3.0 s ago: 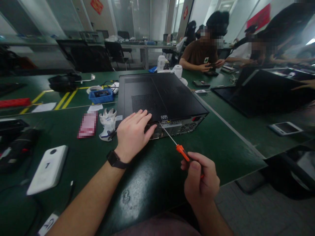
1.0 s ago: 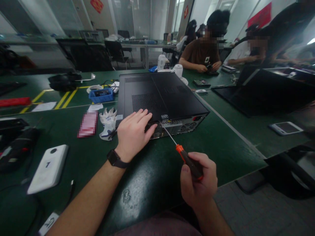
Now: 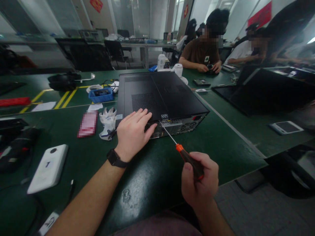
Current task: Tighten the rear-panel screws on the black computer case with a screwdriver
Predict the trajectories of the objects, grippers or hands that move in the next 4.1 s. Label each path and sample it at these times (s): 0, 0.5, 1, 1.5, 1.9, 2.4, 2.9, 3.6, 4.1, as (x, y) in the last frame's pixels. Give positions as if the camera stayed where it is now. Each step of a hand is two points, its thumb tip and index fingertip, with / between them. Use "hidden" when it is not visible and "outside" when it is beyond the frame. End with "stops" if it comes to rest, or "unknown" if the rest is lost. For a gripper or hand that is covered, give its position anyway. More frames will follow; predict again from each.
right hand: (187, 164)/(191, 154) (190, 162)/(190, 154) (188, 162)/(188, 152) (189, 161)/(190, 153) (188, 161)/(190, 153) (192, 159)/(189, 151) (192, 155)/(192, 148) (187, 164)/(189, 153) (188, 165)/(188, 155)

